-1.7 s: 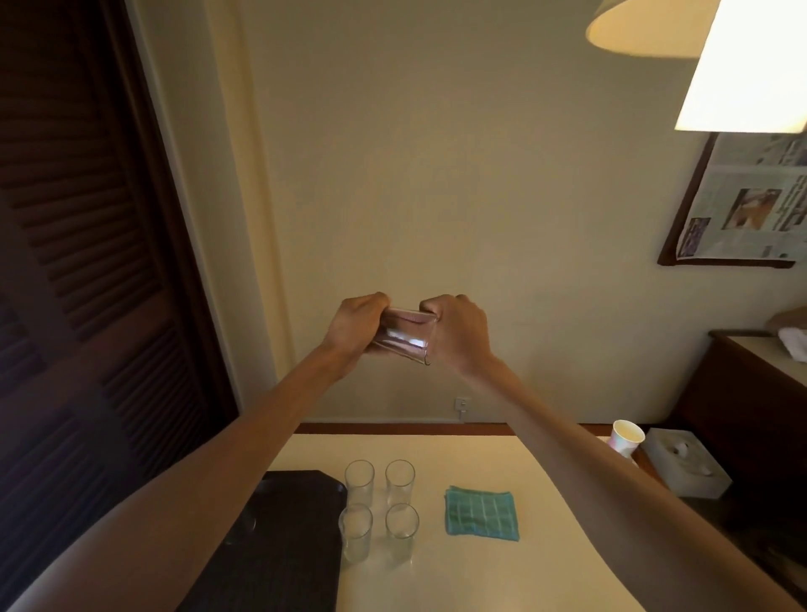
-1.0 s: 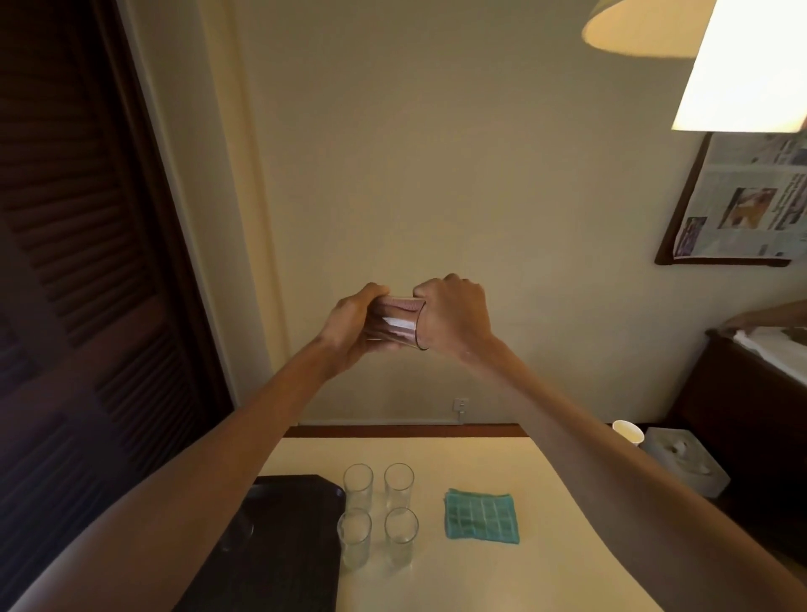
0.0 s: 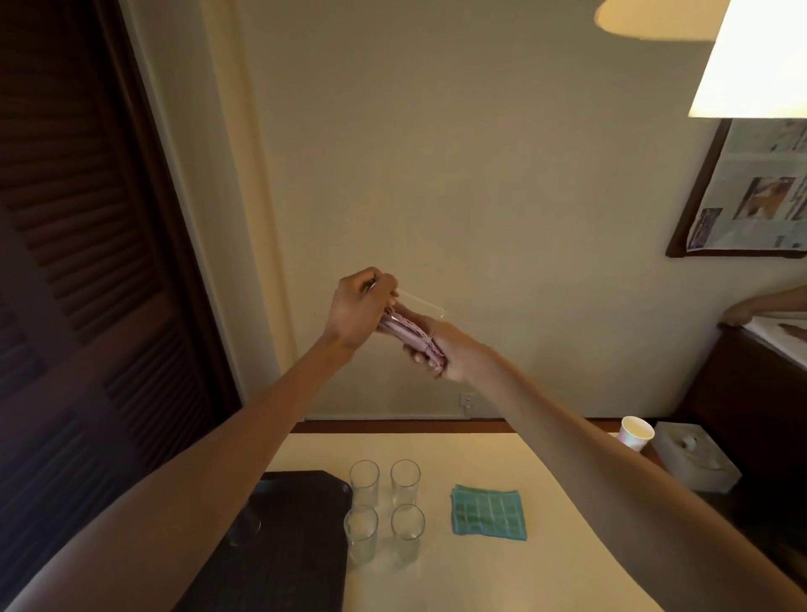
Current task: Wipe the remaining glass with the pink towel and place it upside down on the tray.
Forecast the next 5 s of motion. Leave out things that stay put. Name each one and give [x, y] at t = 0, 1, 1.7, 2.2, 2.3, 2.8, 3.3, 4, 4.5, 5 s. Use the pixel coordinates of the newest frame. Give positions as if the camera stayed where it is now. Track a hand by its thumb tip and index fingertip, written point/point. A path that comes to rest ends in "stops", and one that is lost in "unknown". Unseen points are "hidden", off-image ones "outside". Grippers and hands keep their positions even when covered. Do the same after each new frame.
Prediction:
pink towel: [414, 337] [422, 356] [400, 399] [345, 435] [338, 442] [365, 474] [377, 475] [401, 468] [429, 488] [411, 471]
clear drinking glass: [403, 321] [399, 333] [384, 377] [294, 393] [276, 399] [297, 468] [305, 502] [306, 509] stops
clear drinking glass: [362, 534] [362, 534] [362, 534] [362, 534] [362, 534] [362, 534] [362, 534] [362, 534] [364, 530] [368, 452]
left hand: [391, 281]/[396, 294] [381, 300]/[390, 309] [375, 344]/[373, 348] [268, 359]/[281, 376] [250, 369]/[267, 382] [301, 450]/[292, 442] [310, 512]/[309, 487] [348, 519]/[355, 478] [371, 547]/[366, 507] [377, 446]/[356, 426]
right hand: [398, 309]/[403, 346] [397, 323]/[410, 359] [383, 379]/[392, 419] [332, 409]/[339, 435] [329, 417]/[331, 433] [363, 455]/[367, 468] [380, 461]/[380, 465] [390, 445]/[393, 459] [434, 463]/[429, 470] [411, 442]/[400, 451]

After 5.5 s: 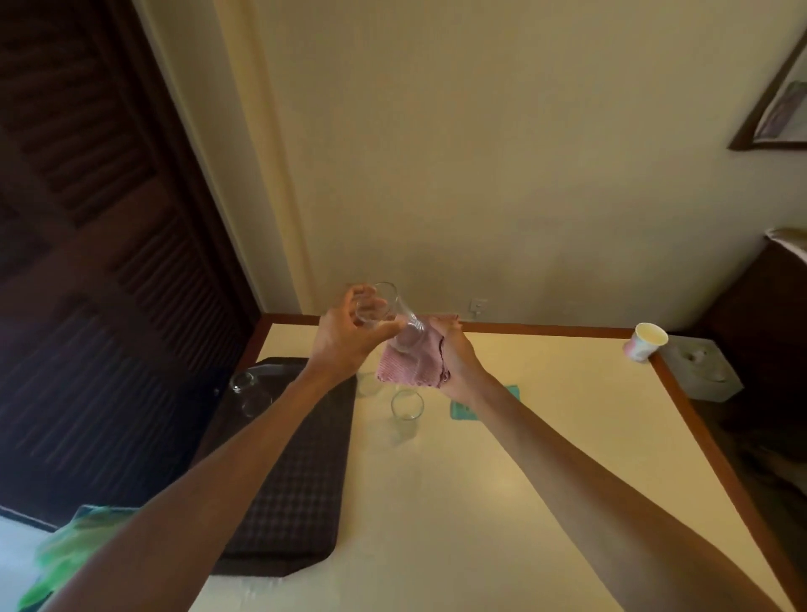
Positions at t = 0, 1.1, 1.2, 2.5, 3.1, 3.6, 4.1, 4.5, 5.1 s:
pink towel: [415, 357] [396, 292] [398, 284] [346, 273] [341, 242] [362, 204] [360, 240] [361, 206] [346, 252]
clear drinking glass: [392, 317] [395, 275] [397, 278] [348, 248] [336, 230] [352, 238] [358, 224] [359, 228] [344, 230]
left hand: [406, 323]/[377, 292] [374, 249]/[414, 264] [375, 252]/[418, 260] [326, 205]/[354, 233] [316, 183]/[338, 211] [333, 214]/[359, 222] [330, 166]/[357, 201] [336, 198]/[363, 215] [318, 178]/[346, 210]
right hand: [425, 318]/[402, 326] [397, 290]/[411, 253] [394, 287]/[413, 238] [354, 240]/[342, 257] [355, 197]/[320, 227] [347, 191]/[361, 199] [373, 190]/[341, 221] [344, 209]/[373, 195] [348, 207]/[349, 225]

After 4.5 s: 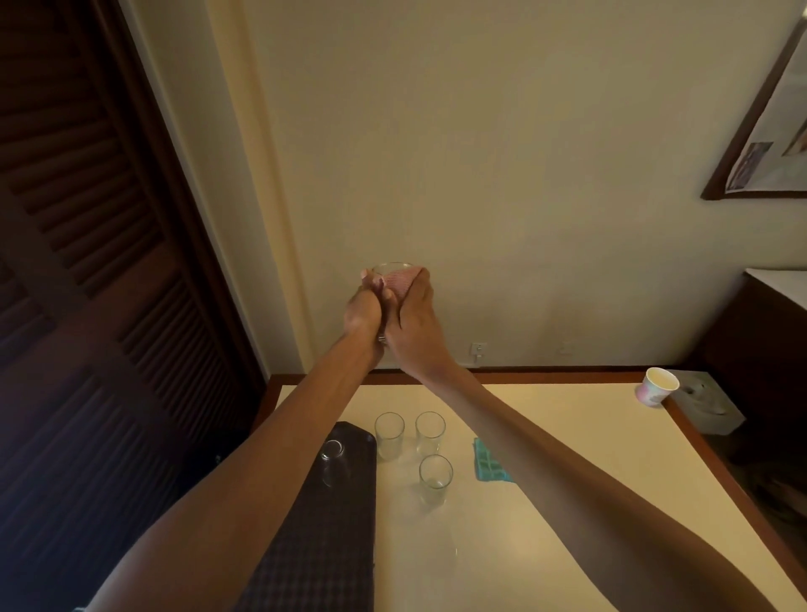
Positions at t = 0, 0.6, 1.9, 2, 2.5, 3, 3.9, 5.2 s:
pink towel: [398, 284] [384, 328] [404, 294] [402, 303] [404, 266] [394, 307] [401, 255] [406, 301]
clear drinking glass: [392, 302] [377, 304] [390, 285] [387, 283] [391, 287] [385, 266] [392, 268] [396, 276]
left hand: [371, 276]/[399, 291] [357, 260]/[377, 285] [375, 245]/[396, 264] [386, 247]/[380, 261] [371, 271]/[403, 269] [382, 241]/[378, 255] [379, 256]/[407, 261] [398, 245]/[405, 260]
right hand: [384, 289]/[407, 272] [387, 286]/[383, 301] [411, 246]/[381, 277] [410, 253]/[377, 283] [390, 252]/[405, 256] [400, 254]/[386, 285] [385, 254]/[408, 252] [417, 246]/[392, 270]

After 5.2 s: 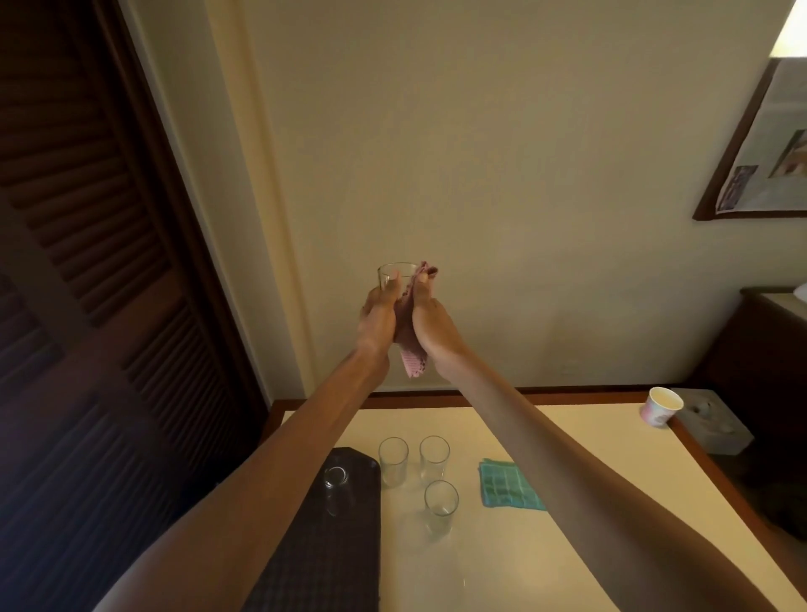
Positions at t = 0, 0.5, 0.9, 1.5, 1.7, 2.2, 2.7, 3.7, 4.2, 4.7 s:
pink towel: [409, 327] [414, 298] [394, 321] [398, 335] [398, 289] [399, 330] [411, 312] [449, 348] [469, 377] [488, 387]
clear drinking glass: [398, 303] [407, 307] [395, 299] [389, 306] [386, 310] [389, 303] [402, 306] [424, 334] [443, 363] [459, 375]
left hand: [400, 273]/[407, 287] [388, 282]/[401, 295] [380, 276]/[383, 285] [381, 270]/[390, 287] [370, 281]/[395, 292] [383, 268]/[397, 286] [391, 259]/[411, 288] [413, 296]/[413, 327] [436, 333]/[422, 352] [445, 344]/[434, 355]
right hand: [418, 274]/[394, 297] [429, 260]/[418, 281] [397, 283]/[396, 306] [410, 277]/[381, 321] [386, 281]/[397, 290] [413, 274]/[386, 320] [431, 260]/[403, 306] [463, 304]/[435, 330] [466, 331]/[441, 366] [477, 339]/[460, 387]

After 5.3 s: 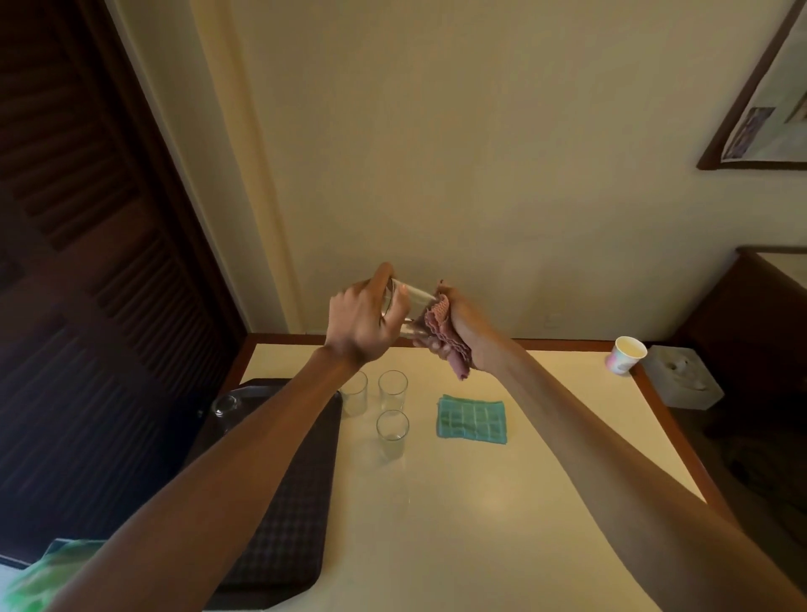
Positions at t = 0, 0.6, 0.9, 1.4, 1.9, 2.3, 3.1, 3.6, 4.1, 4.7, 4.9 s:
pink towel: [445, 331] [484, 373] [501, 407] [505, 441] [483, 416] [454, 390] [427, 358] [421, 348] [443, 362] [476, 398] [485, 426]
clear drinking glass: [410, 310] [437, 349] [438, 411] [439, 458] [436, 468] stops
left hand: [400, 278]/[390, 288] [425, 317]/[412, 336] [450, 389]/[419, 377] [458, 473]/[444, 444] [447, 406]/[438, 405] [438, 369]/[437, 376] [409, 350]/[416, 335] [404, 348]/[399, 334] [436, 350]/[438, 338] [444, 376]/[443, 364] [441, 447]/[426, 423]
right hand: [438, 283]/[411, 332] [485, 330]/[470, 363] [509, 369]/[492, 401] [513, 399]/[497, 418] [485, 378]/[476, 399] [465, 351]/[451, 376] [440, 374]/[444, 342] [434, 352]/[439, 342] [431, 367]/[426, 359] [469, 398]/[461, 398] [482, 426]/[477, 432]

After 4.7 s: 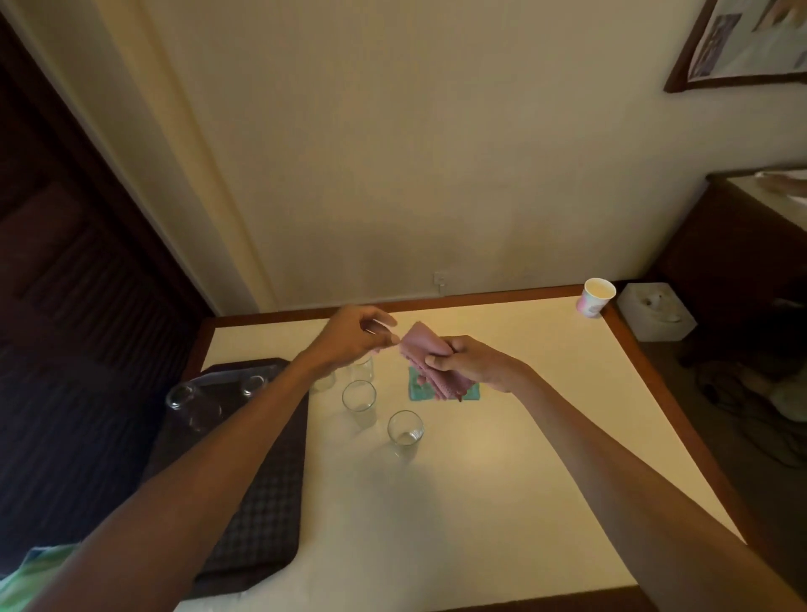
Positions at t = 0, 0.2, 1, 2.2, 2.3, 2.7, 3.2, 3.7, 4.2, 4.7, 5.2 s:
pink towel: [432, 360] [446, 387] [430, 423] [291, 285] [287, 284] [252, 266] [240, 258] [254, 274] [224, 252] [244, 247] [255, 267]
clear drinking glass: [406, 433] [406, 433] [404, 424] [282, 283] [274, 280] [252, 270] [225, 259] [235, 250] [230, 254] [224, 238] [233, 245]
left hand: [397, 342]/[396, 328] [402, 413]/[388, 390] [419, 448]/[401, 418] [258, 257]/[269, 278] [251, 254]/[264, 272] [226, 249]/[245, 262] [187, 205]/[222, 236] [191, 196]/[212, 225] [201, 215]/[221, 233] [181, 185]/[215, 215] [199, 191]/[219, 223]
right hand: [424, 362]/[418, 362] [443, 388]/[439, 394] [420, 400]/[434, 443] [300, 276]/[306, 283] [307, 276]/[306, 272] [266, 251]/[270, 248] [259, 246]/[265, 248] [231, 242]/[247, 281] [268, 225]/[247, 229] [265, 237]/[272, 239] [239, 248]/[249, 280]

